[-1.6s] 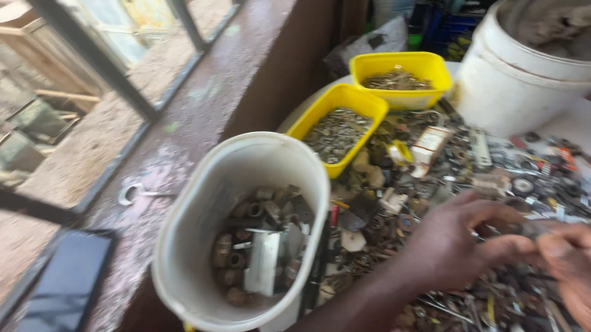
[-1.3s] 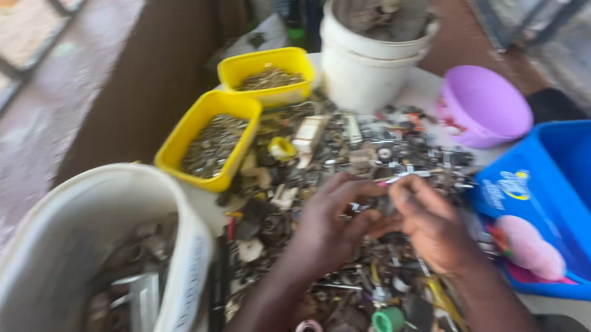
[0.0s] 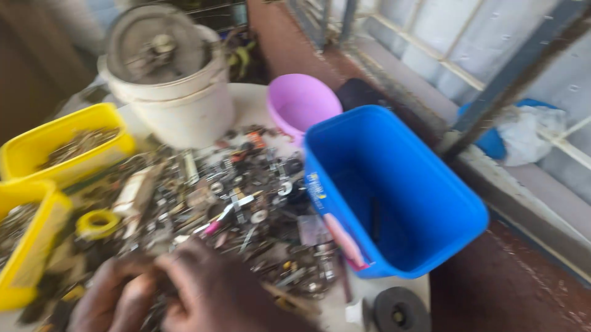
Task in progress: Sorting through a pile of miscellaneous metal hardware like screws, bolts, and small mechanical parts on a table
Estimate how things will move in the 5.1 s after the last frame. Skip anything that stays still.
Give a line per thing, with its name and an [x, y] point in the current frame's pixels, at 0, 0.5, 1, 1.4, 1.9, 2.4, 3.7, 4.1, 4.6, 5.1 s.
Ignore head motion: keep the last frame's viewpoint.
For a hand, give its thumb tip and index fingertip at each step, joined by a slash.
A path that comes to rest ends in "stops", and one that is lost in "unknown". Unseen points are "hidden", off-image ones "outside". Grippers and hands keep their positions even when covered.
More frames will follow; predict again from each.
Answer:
cylindrical metal motor rotor with shaft: hidden hidden hidden hidden [224, 251] [213, 272] [183, 274] [157, 277] [163, 266] [159, 280]
left hand: [148, 279]/[157, 277] [165, 252]/[175, 260] [148, 275]/[165, 263] [209, 287]/[201, 259] [121, 266]/[115, 265] [95, 276]/[91, 260] [163, 280]/[167, 269] [150, 306]/[144, 267] [180, 291]/[158, 243] [170, 309]/[154, 263]

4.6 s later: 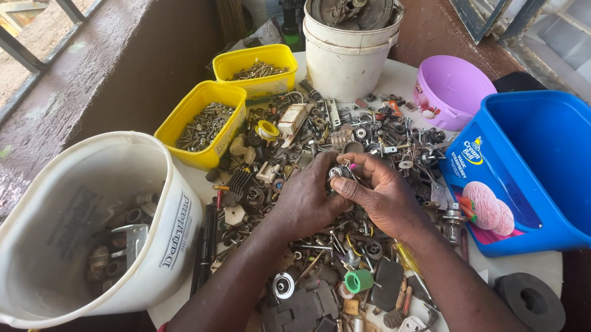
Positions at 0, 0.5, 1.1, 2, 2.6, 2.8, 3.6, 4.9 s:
cylindrical metal motor rotor with shaft: [339, 175] [339, 181] [342, 170] [345, 165] [351, 164] [349, 165] [339, 166] [352, 157]
left hand: [351, 195]/[341, 158] [352, 199]/[343, 167] [343, 178]/[333, 171] [337, 179]/[340, 152] [337, 173]/[334, 168] [344, 174]/[336, 157] [323, 169]/[337, 147] [320, 162]/[319, 161]
right hand: [337, 180]/[339, 160] [339, 186]/[338, 166] [340, 171]/[358, 154] [356, 165]/[346, 153] [346, 179]/[347, 151] [344, 181]/[347, 149] [338, 182]/[339, 155] [360, 161]/[352, 149]

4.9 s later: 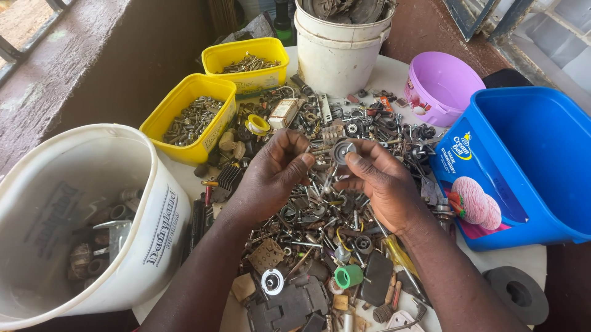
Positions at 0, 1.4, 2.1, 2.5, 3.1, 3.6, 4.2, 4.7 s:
cylindrical metal motor rotor with shaft: [344, 152] [340, 162] [327, 176] [324, 183] [347, 188] [348, 182] [345, 166] [341, 156]
left hand: [311, 157]/[310, 156] [329, 168]/[321, 171] [344, 198]/[338, 159] [331, 208]/[319, 192] [325, 173]/[322, 170] [342, 176]/[343, 164] [321, 160]/[331, 151] [314, 159]/[319, 155]
right hand: [352, 156]/[344, 144] [355, 155]/[333, 159] [332, 176]/[333, 165] [331, 181]/[328, 177] [344, 165]/[338, 185] [348, 155]/[339, 172] [360, 149]/[341, 142] [353, 156]/[342, 139]

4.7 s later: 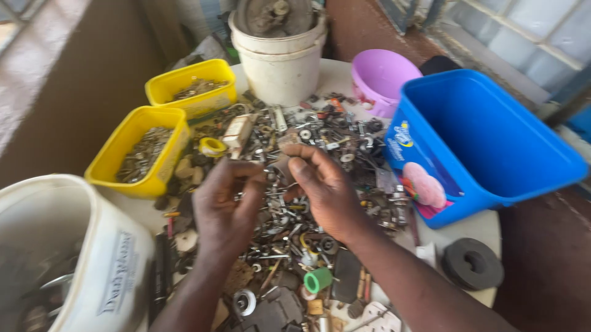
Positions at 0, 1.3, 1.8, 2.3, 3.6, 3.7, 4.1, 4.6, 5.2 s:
cylindrical metal motor rotor with shaft: [285, 166] [471, 273] [491, 264] [510, 260] [480, 260] stops
small dark magnetic rotor with bearing: hidden hidden hidden hidden hidden hidden hidden [324, 158] [277, 168]
left hand: [258, 174]/[262, 169] [240, 173]/[243, 173] [242, 173]/[244, 173] [242, 173]/[245, 172] [244, 172]/[246, 172] [245, 172]/[247, 173] [251, 170]/[249, 176] [247, 172]/[246, 165] [274, 192]/[256, 151]
right hand: [295, 164]/[285, 149] [479, 284]/[470, 250] [486, 278]/[489, 248] [528, 271]/[524, 235] [486, 278]/[491, 220] [504, 273]/[509, 222] [454, 184]/[449, 169] [322, 170]/[325, 141] [281, 176]/[276, 148]

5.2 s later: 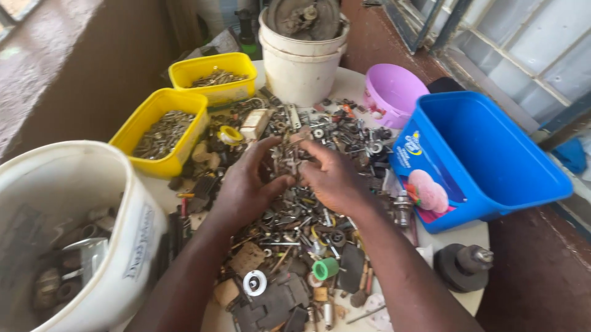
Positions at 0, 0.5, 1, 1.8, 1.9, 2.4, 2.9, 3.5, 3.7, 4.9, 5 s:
small dark magnetic rotor with bearing: [297, 161] [295, 173] [291, 169] [286, 169] [283, 167] [308, 163] [299, 173] [298, 165] [291, 169] [290, 159] [293, 159]
left hand: [292, 183]/[279, 144] [304, 184]/[285, 159] [286, 161]/[287, 154] [276, 164]/[278, 165] [273, 162]/[275, 163] [304, 179]/[302, 174] [296, 170]/[297, 151] [295, 169]/[301, 146] [284, 162]/[292, 152] [270, 155]/[275, 154] [271, 156]/[277, 155]
right hand: [302, 169]/[297, 143] [300, 174]/[299, 144] [299, 180]/[296, 159] [284, 178]/[284, 166] [282, 174]/[283, 163] [305, 169]/[315, 154] [291, 187]/[297, 167] [294, 177]/[294, 157] [295, 179]/[294, 159] [299, 161]/[287, 149] [302, 157]/[288, 148]

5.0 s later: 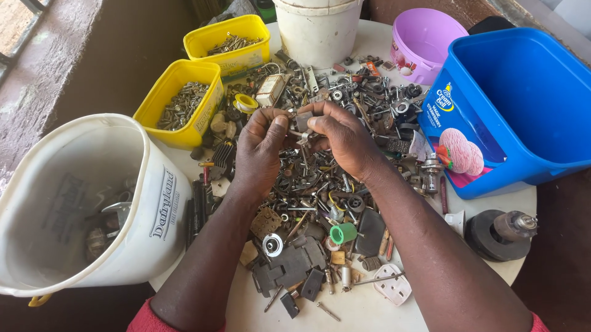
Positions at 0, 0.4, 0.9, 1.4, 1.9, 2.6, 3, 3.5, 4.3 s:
small dark magnetic rotor with bearing: [304, 122] [306, 124] [314, 128] [315, 124] [316, 124] [322, 105] [299, 121] [307, 116] [318, 115]
left hand: [281, 119]/[287, 118] [323, 151]/[297, 110] [313, 140]/[309, 111] [299, 133]/[299, 129] [320, 137]/[302, 125] [307, 134]/[308, 139] [294, 121]/[304, 133] [302, 130]/[305, 131] [296, 130]/[296, 130]
right hand: [313, 119]/[300, 111] [311, 125]/[311, 111] [313, 121]/[308, 117] [320, 105]/[306, 107] [321, 109]/[311, 108] [320, 112]/[322, 92] [300, 134]/[299, 107] [309, 130]/[309, 106] [320, 128]/[316, 104]

